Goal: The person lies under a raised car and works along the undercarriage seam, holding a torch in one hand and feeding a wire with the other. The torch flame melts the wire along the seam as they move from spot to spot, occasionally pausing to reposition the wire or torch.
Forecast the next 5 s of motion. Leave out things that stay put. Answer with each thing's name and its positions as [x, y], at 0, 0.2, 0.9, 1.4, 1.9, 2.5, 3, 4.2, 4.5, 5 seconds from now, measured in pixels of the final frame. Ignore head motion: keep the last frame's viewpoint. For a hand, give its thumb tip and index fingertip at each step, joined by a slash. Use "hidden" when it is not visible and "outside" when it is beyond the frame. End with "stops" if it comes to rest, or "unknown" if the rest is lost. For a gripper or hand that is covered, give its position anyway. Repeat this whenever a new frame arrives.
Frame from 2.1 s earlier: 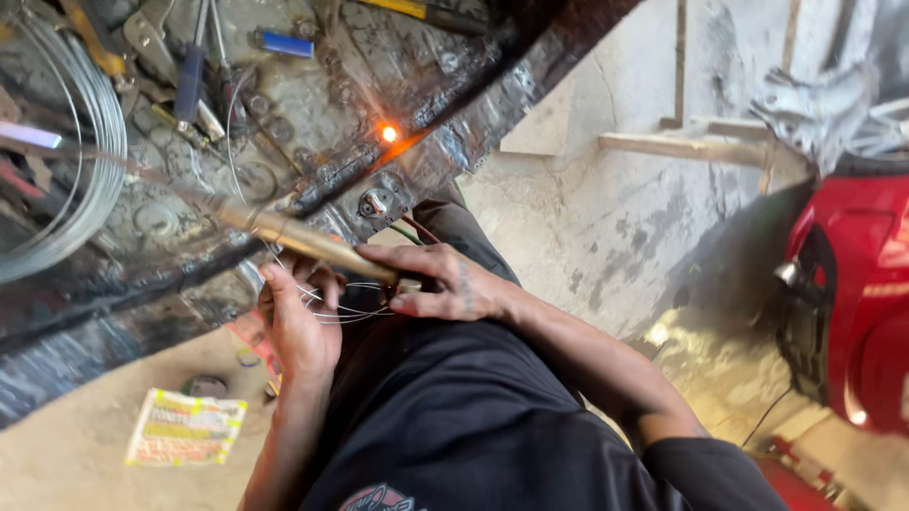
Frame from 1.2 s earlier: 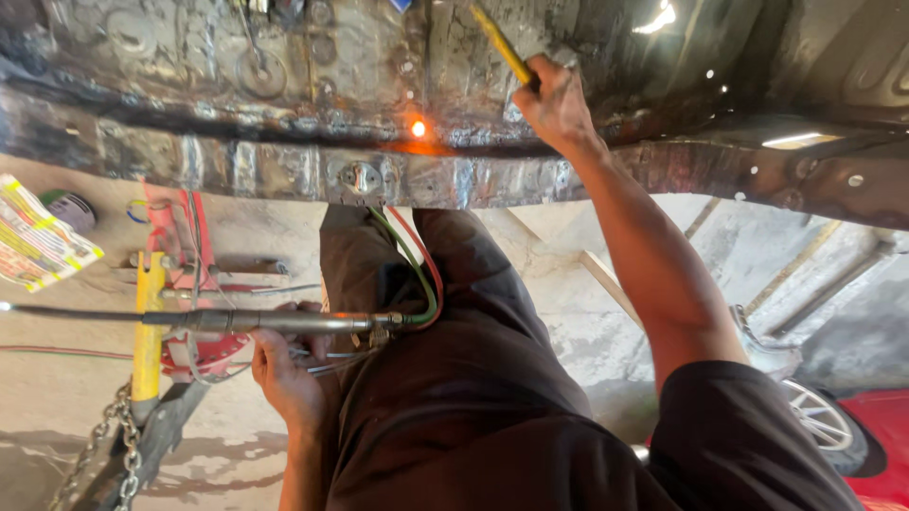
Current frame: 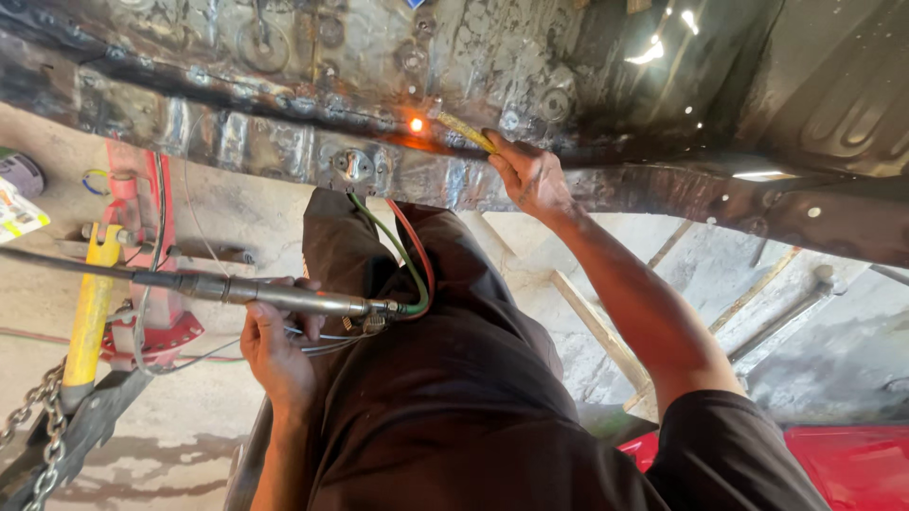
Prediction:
gas welding torch with hoses: [220, 288] [223, 285] [233, 280] [239, 248] [330, 180] [469, 196] [538, 287] [538, 405] [523, 384] [481, 312]
thin filler wire: [213, 258] [213, 250] [221, 245] [221, 209] [296, 163] [385, 109] [345, 66] [375, 174] [369, 179] [351, 124]
small hammer with yellow and black handle: [476, 138] [461, 147] [447, 143] [503, 60] [428, 12] stops
left hand: [248, 305]/[287, 283] [252, 302]/[291, 280] [262, 301]/[296, 278] [264, 270]/[299, 254] [327, 177]/[347, 189] [356, 138]/[377, 156] [295, 91]/[322, 113] [321, 224]/[333, 211] [313, 228]/[315, 221] [279, 173]/[292, 167]
right hand: [483, 155]/[479, 126] [469, 158]/[465, 127] [473, 148]/[441, 111] [475, 76]/[492, 32] [393, 296]/[386, 226] [378, 311]/[431, 258] [411, 423]/[461, 340] [452, 486]/[520, 438] [445, 471]/[505, 428] [412, 410]/[461, 370]

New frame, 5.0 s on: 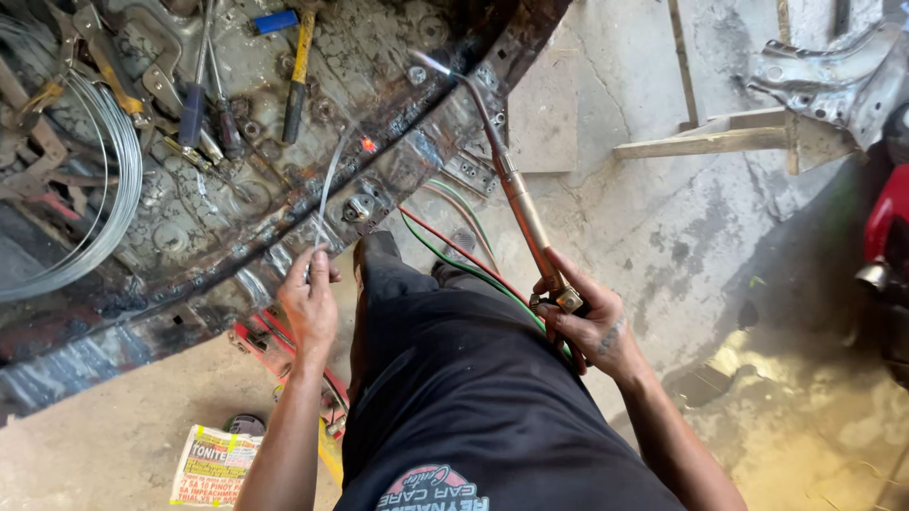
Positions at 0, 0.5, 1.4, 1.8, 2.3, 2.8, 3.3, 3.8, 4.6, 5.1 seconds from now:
gas welding torch with hoses: [518, 199] [503, 199] [500, 164] [495, 185] [449, 209] [440, 206] [440, 200] stops
thin filler wire: [327, 185] [323, 192] [350, 198] [361, 202] [332, 196] [358, 204] stops
left hand: [319, 254]/[326, 246] [306, 258]/[309, 249] [333, 259]/[332, 251] [333, 275]/[334, 269] [311, 276]/[310, 266] [323, 273]/[326, 263] [330, 272]/[332, 262] stops
right hand: [548, 314]/[551, 252] [516, 308]/[533, 249] [525, 280]/[535, 221] [519, 292]/[529, 239] [473, 273]/[481, 240] [461, 266]/[469, 235] [466, 263]/[473, 232] [467, 261]/[472, 232] [471, 255]/[474, 229] [471, 254]/[472, 228]

